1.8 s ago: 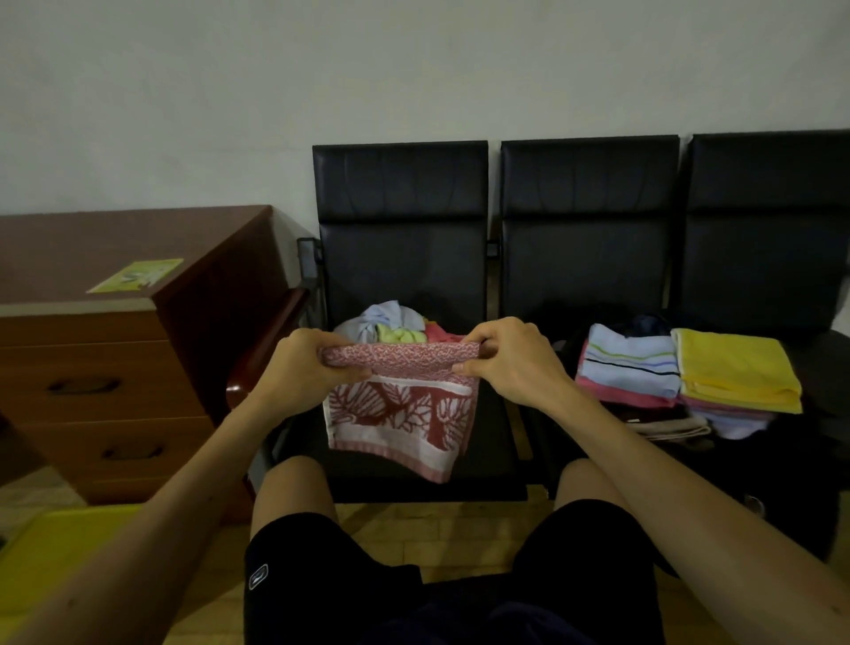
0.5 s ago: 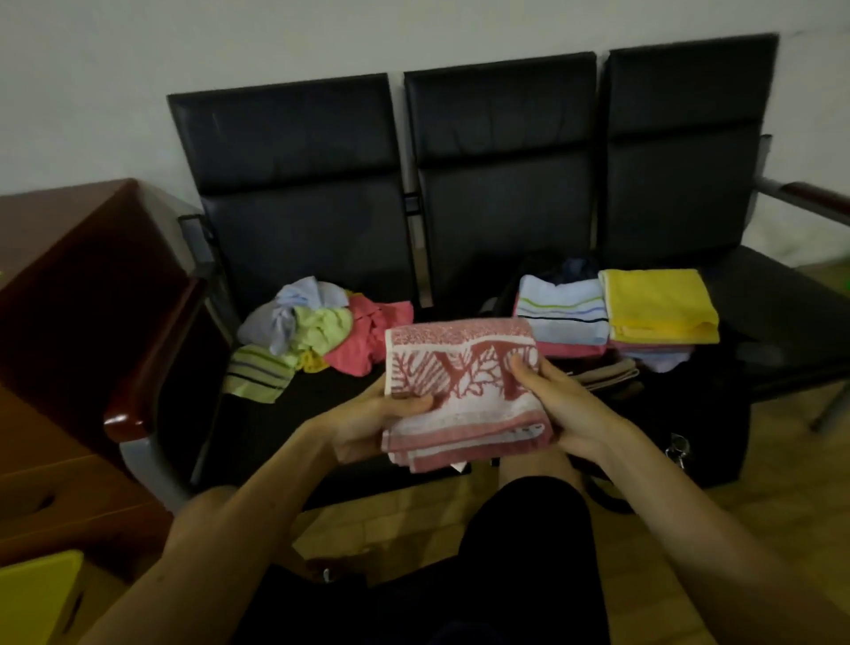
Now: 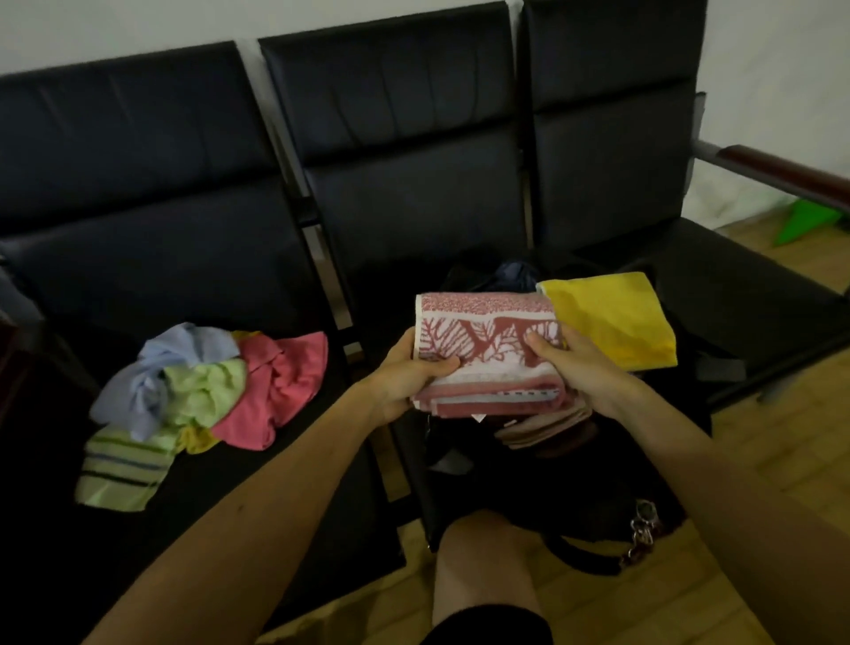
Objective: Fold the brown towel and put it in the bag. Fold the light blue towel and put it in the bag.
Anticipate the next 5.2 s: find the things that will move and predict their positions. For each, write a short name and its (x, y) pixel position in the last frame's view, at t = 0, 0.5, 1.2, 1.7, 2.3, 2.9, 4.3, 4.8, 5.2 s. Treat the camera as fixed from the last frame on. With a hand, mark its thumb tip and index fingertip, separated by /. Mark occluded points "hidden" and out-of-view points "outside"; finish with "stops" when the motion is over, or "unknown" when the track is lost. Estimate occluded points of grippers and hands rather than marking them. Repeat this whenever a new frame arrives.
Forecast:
brown leaf-patterned towel: (487, 351) (487, 299) hidden hidden hidden hidden hidden hidden hidden
light blue towel: (157, 370) (157, 370) (157, 370) (157, 370) (141, 368) outside outside outside outside
left hand: (462, 364)/(443, 330) (475, 344)/(457, 321) (240, 422)/(234, 422) (125, 446)/(120, 435) (140, 413)/(138, 411) outside unknown
right hand: (521, 326)/(522, 324) (524, 321)/(526, 330) (307, 430)/(315, 409) (151, 438)/(155, 437) (127, 401)/(124, 415) outside unknown

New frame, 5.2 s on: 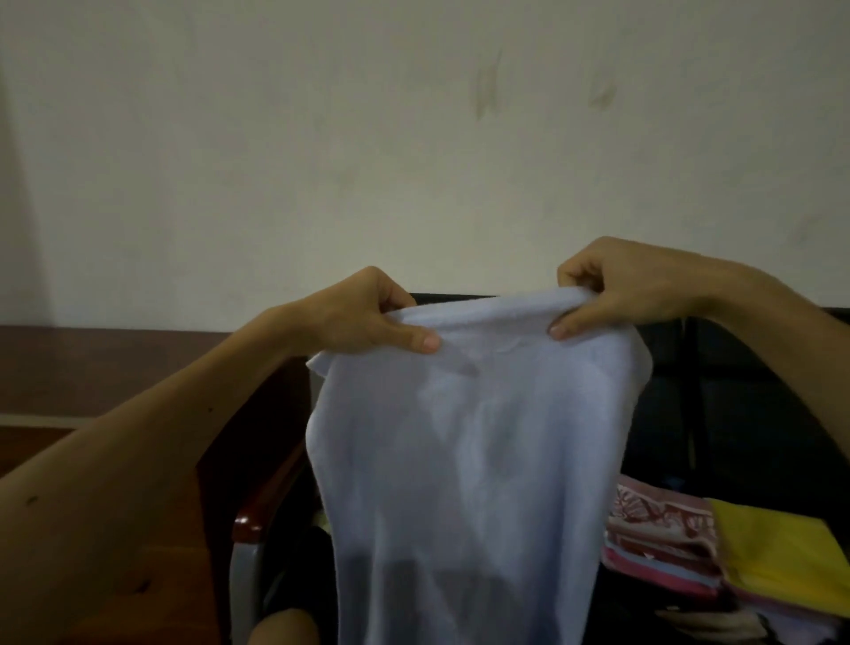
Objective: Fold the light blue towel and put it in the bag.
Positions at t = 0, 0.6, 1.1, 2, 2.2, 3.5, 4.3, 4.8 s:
light blue towel: (467, 465) (501, 502) (444, 585) outside outside (441, 567) (475, 547) (453, 556)
left hand: (442, 342)/(413, 348) (365, 408)/(358, 410) (322, 465)/(339, 481) (399, 577)/(419, 591) (435, 600)/(455, 602) (405, 445)/(418, 457) (412, 402)/(424, 415) (433, 399)/(448, 406)
right hand: (548, 333)/(591, 312) (591, 360)/(607, 351) (576, 479)/(572, 506) (475, 630)/outside (454, 607)/(447, 620) (498, 461)/(490, 464) (503, 406)/(501, 424) (496, 477)/(484, 479)

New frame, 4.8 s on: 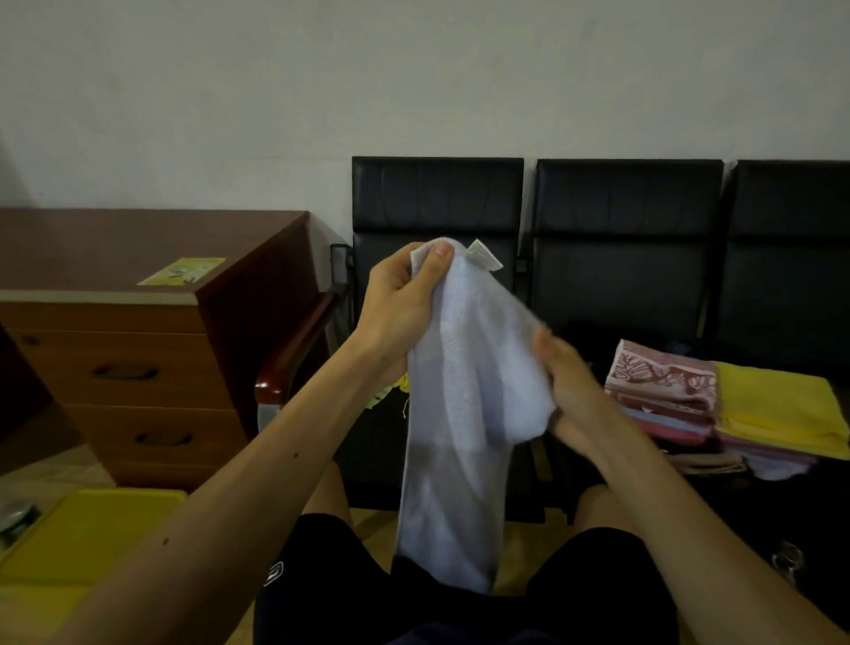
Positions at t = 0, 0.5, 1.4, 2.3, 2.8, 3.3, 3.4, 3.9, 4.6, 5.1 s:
light blue towel: (462, 406) (447, 405) (484, 402) (478, 433) (440, 437) (467, 455) (466, 461) (436, 436) (449, 411) (441, 415)
left hand: (443, 245)/(460, 254) (377, 246)/(390, 254) (408, 371)/(494, 406) (432, 349)/(466, 358) (380, 322)/(422, 329) (450, 406)/(450, 360) (431, 388)/(404, 336) (414, 327)/(412, 301) (402, 319)/(394, 296) (401, 328)/(392, 318)
right hand: (512, 324)/(497, 331) (510, 354)/(484, 368) (517, 264)/(492, 275) (578, 297)/(514, 326) (473, 421)/(459, 405) (488, 366)/(494, 372) (493, 379)/(497, 369) (506, 345)/(525, 304) (506, 319)/(508, 288) (501, 338)/(506, 320)

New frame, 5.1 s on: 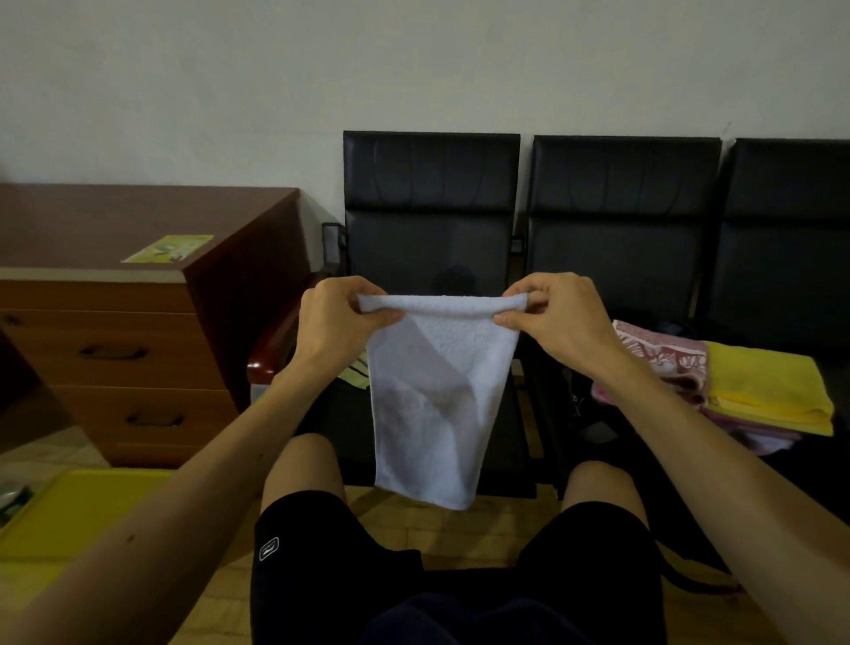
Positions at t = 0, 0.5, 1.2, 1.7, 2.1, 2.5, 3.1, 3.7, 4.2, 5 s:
light blue towel: (436, 392) (440, 409) (448, 431) (429, 433) (471, 485) (455, 468) (457, 450) (431, 410) (441, 402) (435, 418)
left hand: (395, 306)/(386, 295) (398, 320)/(387, 310) (431, 306)/(426, 314) (373, 305)/(380, 303) (356, 346)/(422, 363) (386, 376)/(446, 409) (407, 391)/(381, 377) (381, 344)/(380, 322) (393, 345)/(388, 329) (430, 303)/(438, 307)
right hand: (497, 315)/(501, 297) (506, 333)/(512, 325) (468, 416)/(457, 411) (466, 451)/(451, 436) (500, 384)/(475, 387) (504, 366)/(480, 371) (497, 389)/(510, 383) (463, 380)/(471, 326) (489, 352)/(496, 351) (494, 429)/(468, 407)

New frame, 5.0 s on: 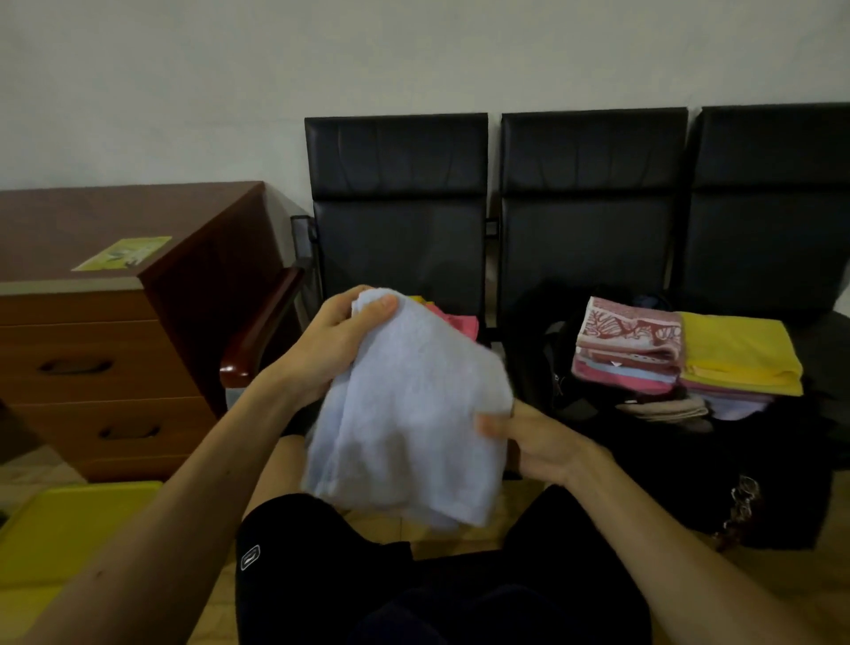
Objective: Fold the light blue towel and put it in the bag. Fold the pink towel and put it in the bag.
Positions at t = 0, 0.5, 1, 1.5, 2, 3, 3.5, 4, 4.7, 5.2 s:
light blue towel: (414, 410) (513, 386) (609, 402) (635, 335) (633, 341) (626, 338) stops
pink towel: (456, 322) (456, 322) (456, 322) (456, 322) (456, 322) (441, 333) (433, 298) (429, 309) (447, 281) (490, 326)
left hand: (394, 294)/(405, 297) (444, 321)/(496, 348) (591, 356)/(587, 345) (616, 306)/(612, 296) (576, 306)/(573, 298) (418, 372)/(416, 366) (416, 293)/(418, 295) (422, 208)/(426, 204) (437, 159)/(448, 166) (483, 121)/(469, 159)
right hand: (465, 421)/(441, 398) (544, 320)/(533, 316) (657, 354)/(645, 355) (671, 305)/(665, 309) (666, 308)/(683, 307) (429, 368)/(432, 365) (425, 296)/(422, 300) (433, 271)/(434, 269) (470, 187)/(464, 197) (449, 101)/(442, 137)

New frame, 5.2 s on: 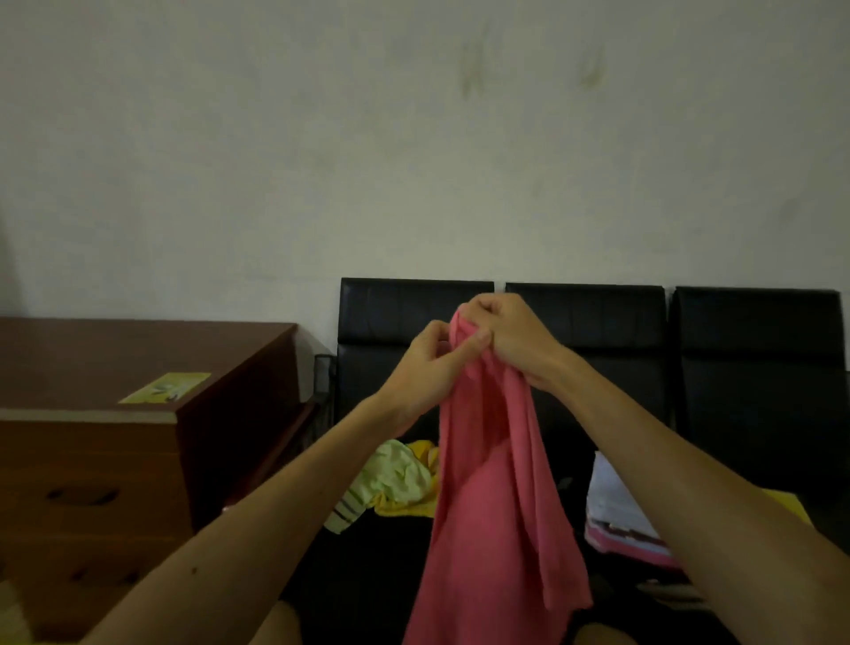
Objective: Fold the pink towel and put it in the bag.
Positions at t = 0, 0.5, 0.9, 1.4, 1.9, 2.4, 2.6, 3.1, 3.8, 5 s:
pink towel: (494, 492) (438, 493) (456, 465) (432, 524) (423, 524) (415, 485) (441, 495) (479, 513) (461, 570) outside
left hand: (486, 328)/(475, 348) (425, 324)/(436, 340) (369, 357)/(374, 377) (480, 399)/(455, 359) (396, 363)/(416, 359) (407, 387)/(413, 371) (383, 408)/(389, 391) (357, 446)/(376, 443) (336, 429)/(332, 457) (368, 574)/(377, 622)
right hand: (461, 308)/(455, 333) (496, 455)/(492, 448) (549, 390)/(541, 396) (463, 332)/(448, 320) (437, 372)/(443, 385) (480, 318)/(470, 322) (477, 312)/(471, 319) (502, 342)/(503, 355) (544, 432)/(561, 454) (482, 597)/(469, 626)

